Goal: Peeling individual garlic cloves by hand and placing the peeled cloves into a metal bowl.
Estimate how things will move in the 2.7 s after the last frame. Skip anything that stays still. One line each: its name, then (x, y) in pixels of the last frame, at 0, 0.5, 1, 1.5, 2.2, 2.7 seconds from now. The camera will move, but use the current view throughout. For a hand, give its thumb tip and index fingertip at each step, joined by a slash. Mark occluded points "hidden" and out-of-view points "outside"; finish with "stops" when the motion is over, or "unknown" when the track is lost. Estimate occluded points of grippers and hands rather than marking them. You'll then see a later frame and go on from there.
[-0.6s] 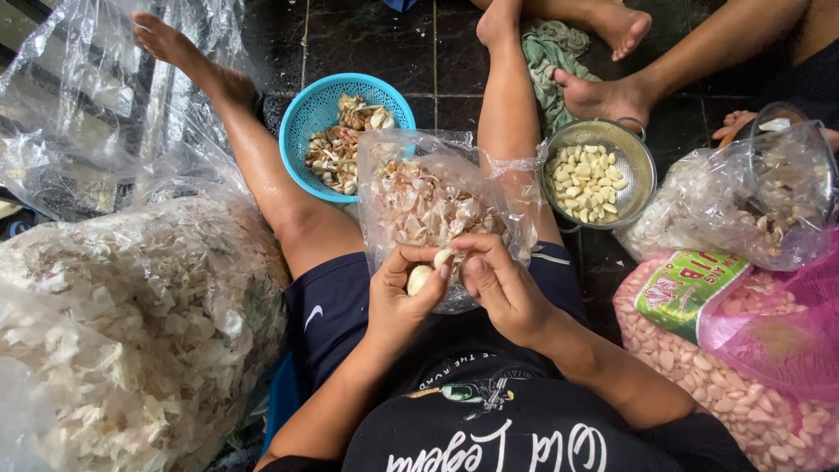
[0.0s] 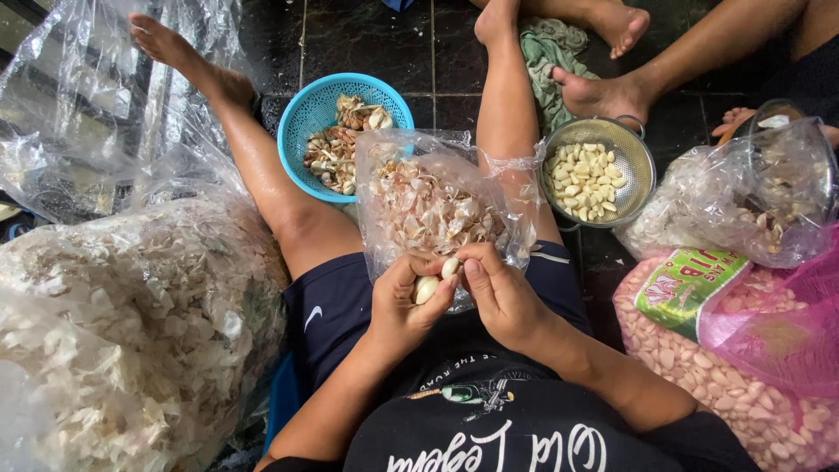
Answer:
peeled garlic clove: (426, 288) (429, 285) (421, 278) (420, 277) stops
left hand: (459, 281)/(447, 270) (460, 278)/(446, 272) (449, 273)/(456, 254) (449, 274)/(449, 251) (441, 270)/(437, 248) (444, 272)/(440, 250)
right hand: (473, 266)/(455, 261) (473, 262)/(456, 261) (480, 248)/(463, 257) (492, 233)/(476, 244) (464, 262)/(452, 254) (467, 254)/(446, 248)

